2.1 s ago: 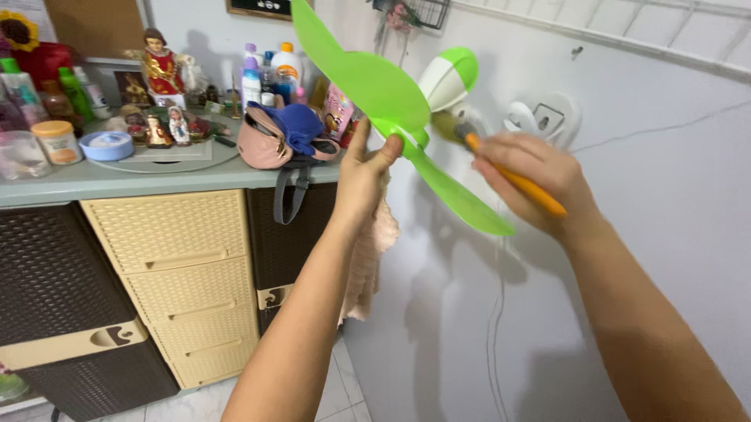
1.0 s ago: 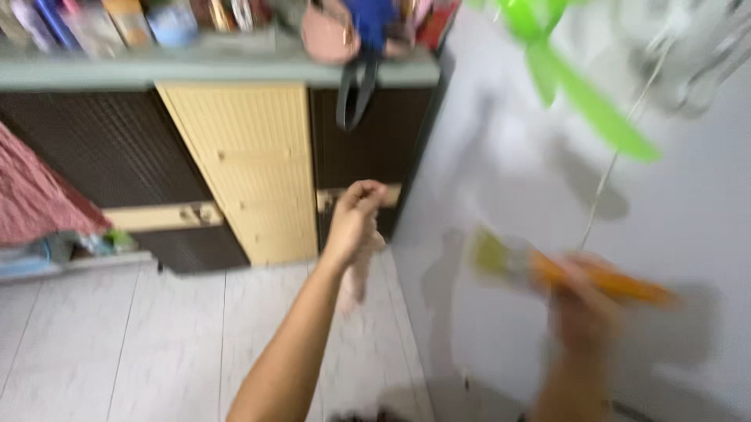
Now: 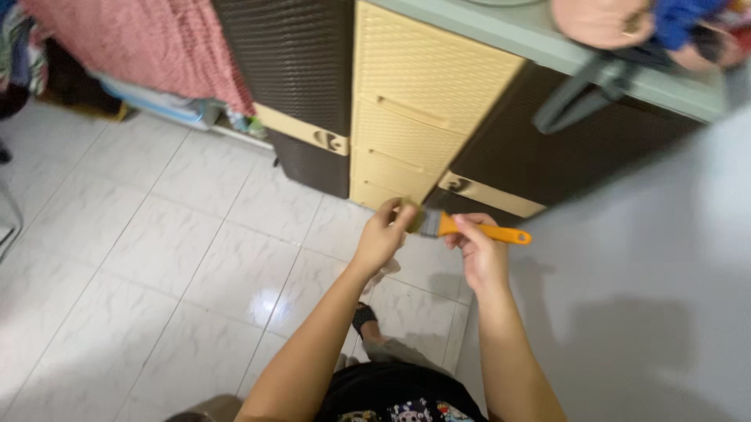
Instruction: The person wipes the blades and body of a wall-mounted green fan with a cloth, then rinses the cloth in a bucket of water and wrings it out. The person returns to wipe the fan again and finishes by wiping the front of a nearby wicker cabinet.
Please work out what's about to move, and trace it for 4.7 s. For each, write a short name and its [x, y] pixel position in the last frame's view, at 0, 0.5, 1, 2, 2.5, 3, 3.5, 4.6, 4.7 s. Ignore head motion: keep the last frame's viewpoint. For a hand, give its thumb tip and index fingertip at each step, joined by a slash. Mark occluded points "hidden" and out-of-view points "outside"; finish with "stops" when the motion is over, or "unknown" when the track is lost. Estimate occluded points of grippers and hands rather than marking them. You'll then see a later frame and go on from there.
orange-handled paintbrush: [462, 226] [384, 170] [378, 71] outside outside hidden hidden hidden hidden
pale pink cloth: [383, 271] [314, 220] [204, 163] [361, 96] [369, 236] [450, 421] hidden outside outside
left hand: [408, 210]/[403, 205] [308, 170]/[314, 170] [249, 144]/[249, 123] [356, 71]/[365, 58] [352, 222]/[368, 215] [547, 263]/[613, 251] outside outside outside
right hand: [462, 220]/[460, 221] [374, 154]/[374, 153] [333, 44]/[332, 34] [370, 129]/[382, 123] [376, 272]/[391, 252] outside unknown

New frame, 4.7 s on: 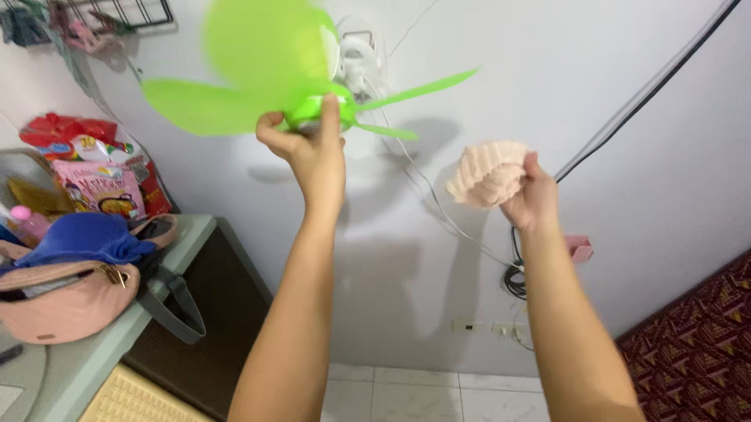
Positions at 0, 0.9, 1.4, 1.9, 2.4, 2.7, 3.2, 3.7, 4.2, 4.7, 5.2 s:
pale pink cloth: [488, 173] [369, 116] [438, 101] [536, 99] [379, 123] [432, 130] [493, 152] [356, 125] [427, 97] [542, 230] [474, 278]
left hand: [331, 103]/[284, 112] [330, 95]/[286, 109] [332, 97]/[281, 109] [352, 102]/[283, 110] [346, 102]/[281, 111] [349, 98]/[283, 109] [337, 91]/[285, 112] [327, 101]/[290, 113] [330, 98]/[283, 115] [344, 144]/[276, 151] [417, 257]/[413, 251]
right hand: [533, 149]/[506, 140] [369, 98]/[389, 63] [440, 89]/[466, 49] [503, 114]/[576, 56] [388, 127]/[387, 101] [448, 124]/[447, 102] [466, 134]/[459, 124] [377, 87]/[383, 64] [447, 50]/[450, 37] [541, 186]/[525, 165] [475, 251]/[458, 229]

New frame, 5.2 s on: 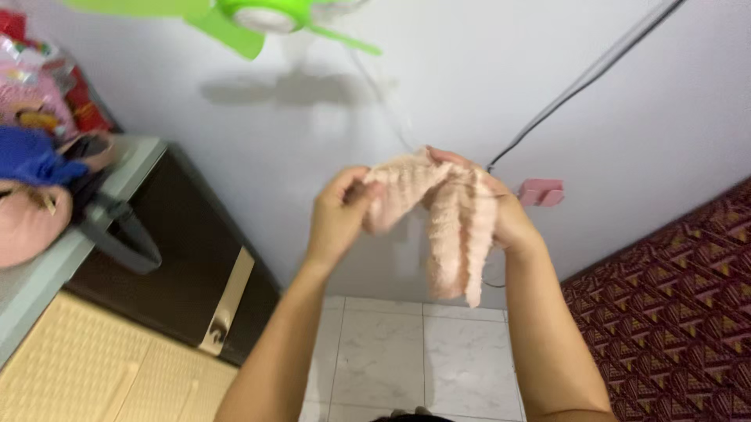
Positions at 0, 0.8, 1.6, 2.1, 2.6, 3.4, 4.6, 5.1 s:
green and white fan: [265, 12] [265, 12] [265, 12] outside outside outside outside outside
pale pink cloth: [440, 211] [378, 239] [423, 167] [335, 43] [344, 70] [420, 142] [281, 27] outside
left hand: [381, 187]/[379, 180] [325, 193]/[332, 195] [272, 116]/[245, 57] [285, 39]/outside [310, 3]/outside outside/[211, 0] [295, 7]/outside [287, 47]/outside
right hand: [443, 182]/[429, 158] [418, 199]/[404, 179] [440, 152]/[424, 134] [301, 47]/[303, 33] [352, 70]/[341, 58] [441, 137]/[434, 123] outside outside

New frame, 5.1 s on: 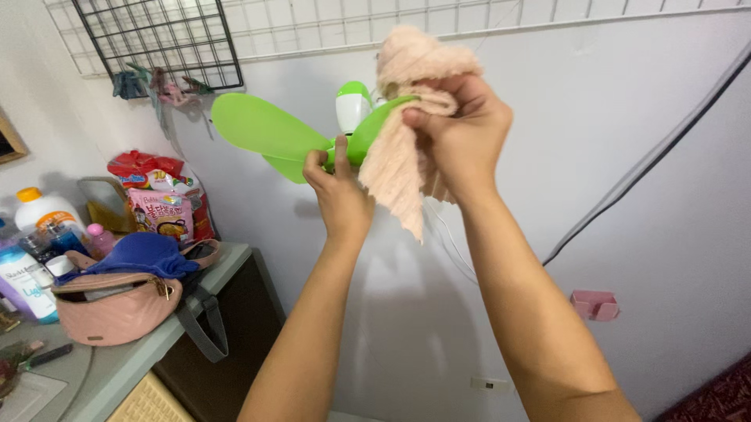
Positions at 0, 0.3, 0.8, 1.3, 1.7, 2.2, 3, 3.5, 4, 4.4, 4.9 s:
pale pink cloth: [408, 123] [560, 106] [428, 144] [439, 134] [513, 143] [386, 175] [424, 132] [509, 202] [405, 172] [462, 171] [480, 301]
left hand: [363, 184]/[340, 138] [373, 177]/[341, 138] [361, 171]/[355, 141] [361, 174]/[357, 137] [370, 176]/[349, 138] [355, 170]/[348, 140] [366, 179]/[346, 140] [365, 175]/[356, 139] [371, 178]/[339, 139] [372, 173]/[340, 139] [377, 171]/[319, 154]
right hand: [410, 110]/[426, 89] [573, 88]/[604, 50] [422, 168]/[411, 150] [440, 140]/[440, 125] [526, 121]/[530, 113] [384, 141]/[397, 121] [414, 130]/[430, 120] [509, 178]/[522, 163] [408, 184]/[407, 170] [464, 180]/[468, 169] [468, 268]/[468, 251]

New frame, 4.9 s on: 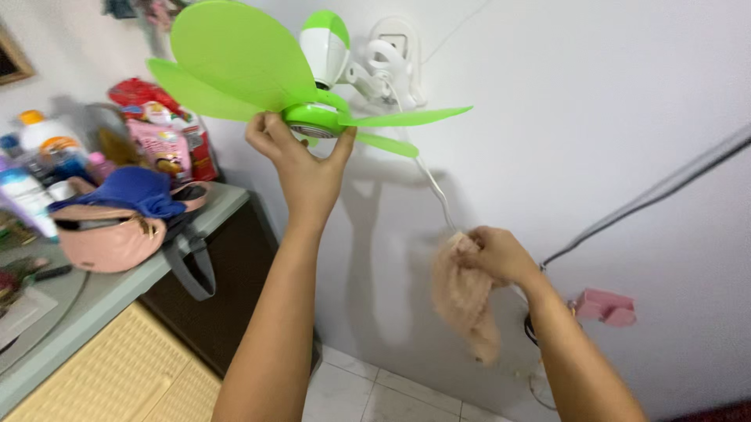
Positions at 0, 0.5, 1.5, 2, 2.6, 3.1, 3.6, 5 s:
pale pink cloth: [464, 291] [427, 197] [401, 139] [436, 146] [587, 153] [403, 127] [401, 167] [454, 210]
left hand: [350, 131]/[276, 103] [352, 123]/[275, 96] [350, 126]/[282, 96] [350, 128]/[285, 103] [345, 130]/[290, 91] [340, 129]/[297, 87] [332, 127]/[285, 84] [340, 132]/[294, 96]
right hand: [456, 253]/[464, 233] [482, 171]/[455, 145] [401, 123]/[411, 96] [440, 131]/[454, 99] [631, 127]/[617, 109] [357, 159]/[351, 108] [418, 180]/[386, 147] [461, 199]/[441, 179]

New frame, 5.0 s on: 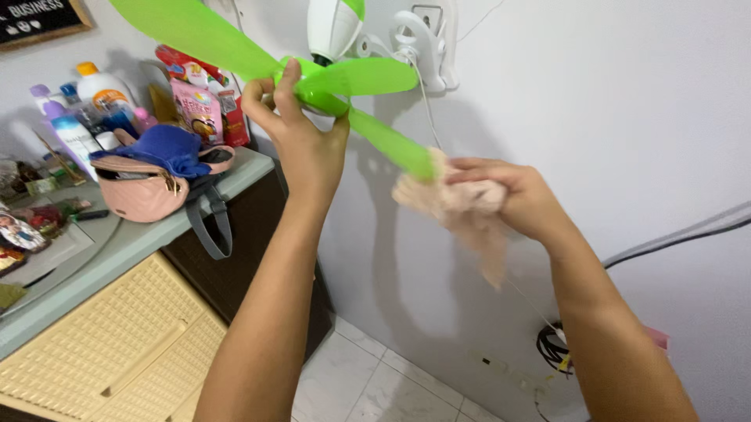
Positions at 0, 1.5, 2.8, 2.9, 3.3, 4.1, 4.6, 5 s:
pale pink cloth: [460, 209] [403, 172] [503, 198] [499, 213] [461, 132] [383, 104] [443, 119] [580, 102]
left hand: [344, 110]/[289, 67] [355, 104]/[283, 79] [345, 95]/[285, 77] [343, 93]/[288, 76] [299, 77]/[320, 93] [328, 80]/[305, 92] [329, 82]/[302, 91] [339, 92]/[291, 85]
right hand: [470, 198]/[450, 174] [377, 122]/[376, 110] [516, 166]/[529, 149] [528, 182]/[521, 167] [463, 160]/[508, 100] [388, 108]/[407, 76] [446, 124]/[471, 96] [621, 68]/[635, 48]

